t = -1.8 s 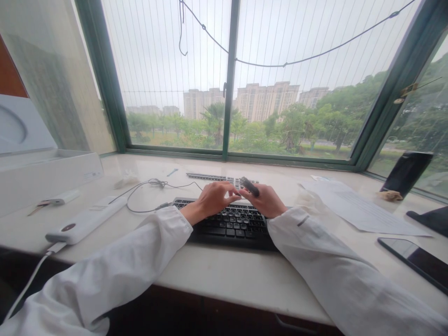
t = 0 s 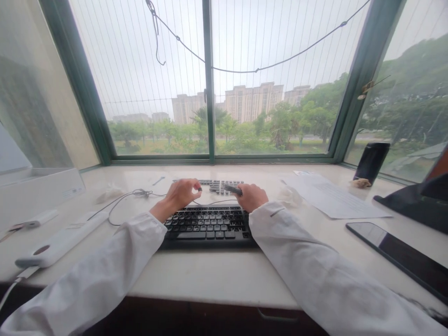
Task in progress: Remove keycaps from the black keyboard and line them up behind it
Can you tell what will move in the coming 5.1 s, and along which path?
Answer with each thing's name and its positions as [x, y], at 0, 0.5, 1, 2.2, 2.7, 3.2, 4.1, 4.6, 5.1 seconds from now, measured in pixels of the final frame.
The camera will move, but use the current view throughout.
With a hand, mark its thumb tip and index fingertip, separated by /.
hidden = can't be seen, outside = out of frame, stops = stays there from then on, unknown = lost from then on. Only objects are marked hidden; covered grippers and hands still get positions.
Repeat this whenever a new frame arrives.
dark keycap puller with brush end: [234, 189] [237, 189] [237, 190] [235, 191] [235, 191] [242, 177] [229, 189] [227, 190] [219, 192]
black keycap: [199, 189] [203, 183] [206, 184] [207, 184] hidden hidden hidden hidden hidden
left hand: [200, 192]/[199, 189] [203, 185]/[203, 185] [207, 185]/[207, 185] [208, 185]/[208, 184] [211, 184]/[210, 184] [219, 217]/[219, 213] [218, 220]/[219, 218] stops
right hand: [235, 192]/[238, 196] [242, 193]/[244, 194] [242, 195]/[244, 195] [241, 196]/[242, 196] [240, 195]/[241, 195] [234, 177]/[235, 189] [216, 183]/[224, 198] [214, 186]/[219, 199] [207, 190]/[213, 204]

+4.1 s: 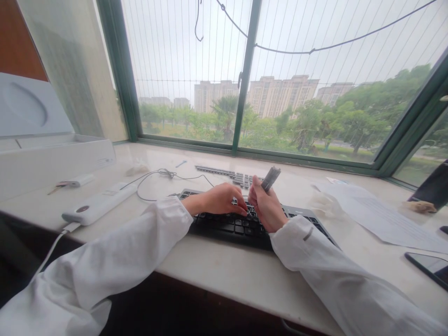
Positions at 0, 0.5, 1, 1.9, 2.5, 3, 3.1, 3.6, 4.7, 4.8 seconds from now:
dark keycap puller with brush end: [267, 184] [264, 185] [255, 185] [265, 183] [263, 183] [259, 184] [261, 183] [264, 183] [262, 183] [259, 183]
right hand: [253, 176]/[258, 193] [251, 178]/[252, 193] [242, 181]/[245, 197] [250, 177]/[254, 191] [247, 178]/[250, 193] [245, 180]/[246, 196] [246, 179]/[246, 194] [249, 177]/[249, 191] [249, 177]/[249, 192] [246, 178]/[247, 195]

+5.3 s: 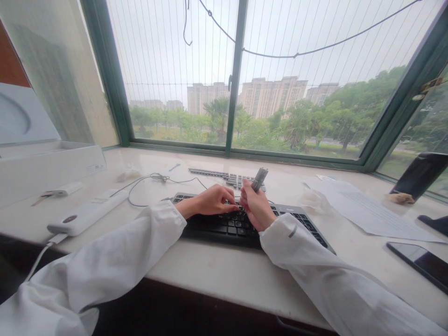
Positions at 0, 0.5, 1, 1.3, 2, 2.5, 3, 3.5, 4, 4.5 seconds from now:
dark keycap puller with brush end: [257, 183] [248, 186] [255, 183] [256, 184] [248, 185] [253, 183] [255, 184] [247, 187] [246, 188] [244, 189]
right hand: [243, 176]/[244, 191] [233, 183]/[236, 199] [242, 179]/[241, 192] [243, 178]/[244, 191] [234, 182]/[236, 198] [239, 180]/[240, 192] [242, 177]/[245, 191] [234, 184]/[236, 200] [232, 186]/[237, 201] [230, 187]/[234, 202]

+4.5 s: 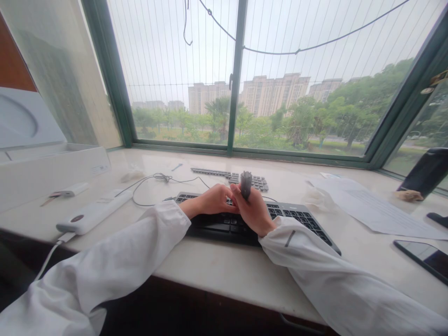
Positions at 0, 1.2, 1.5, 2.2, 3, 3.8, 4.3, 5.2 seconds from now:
dark keycap puller with brush end: [246, 188] [262, 180] [259, 179] [246, 191] [244, 192] [242, 198] stops
black keycap: hidden hidden hidden hidden [229, 185] [221, 174] stops
left hand: [241, 211]/[232, 210] [243, 215]/[242, 210] [243, 211]/[240, 208] [240, 193]/[235, 192] [228, 188]/[229, 184] [222, 178]/[224, 176] [222, 178]/[225, 177] [223, 175]/[223, 174]
right hand: [232, 186]/[236, 200] [248, 176]/[247, 189] [247, 175]/[248, 190] [244, 192]/[244, 197] [251, 194]/[248, 193] [248, 203]/[246, 200] stops

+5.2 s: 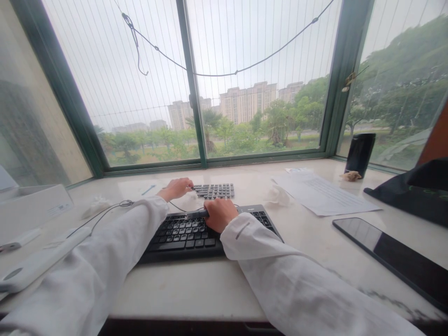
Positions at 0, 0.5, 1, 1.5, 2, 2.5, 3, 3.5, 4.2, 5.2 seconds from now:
dark keycap puller with brush end: [202, 213] [201, 214] [201, 214] [203, 200] [220, 185] [214, 191] [215, 193] [214, 194] [212, 192] [206, 194]
left hand: [192, 189]/[193, 188] [193, 191]/[194, 190] [193, 189]/[194, 188] [196, 207]/[196, 207] [204, 215]/[205, 212] [200, 211]/[201, 212] [200, 215]/[201, 210] [197, 209]/[198, 203] [201, 219]/[198, 213] [192, 228]/[195, 223]
right hand: [209, 215]/[209, 212] [208, 216]/[207, 212] [208, 215]/[208, 212] [210, 201]/[209, 203] [215, 170]/[208, 186] [207, 179]/[203, 191] [208, 178]/[203, 194] [205, 182]/[202, 197] [204, 179]/[206, 194] [191, 189]/[198, 198]

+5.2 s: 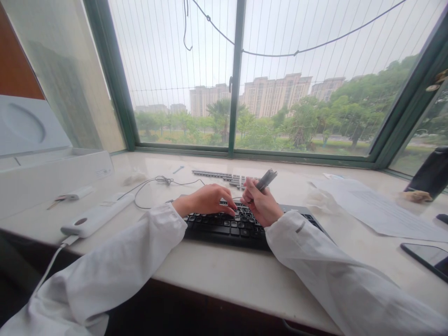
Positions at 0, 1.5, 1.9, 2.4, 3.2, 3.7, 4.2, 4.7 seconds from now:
dark keycap puller with brush end: [261, 185] [248, 185] [246, 186] [242, 189] [240, 190] [240, 191] [239, 192] [236, 194]
right hand: [247, 177]/[247, 187] [237, 180]/[240, 189] [235, 183]/[239, 195] [229, 190]/[232, 202] [228, 191]/[232, 199] [228, 192]/[231, 203] [226, 193]/[230, 201] [225, 197]/[228, 201]

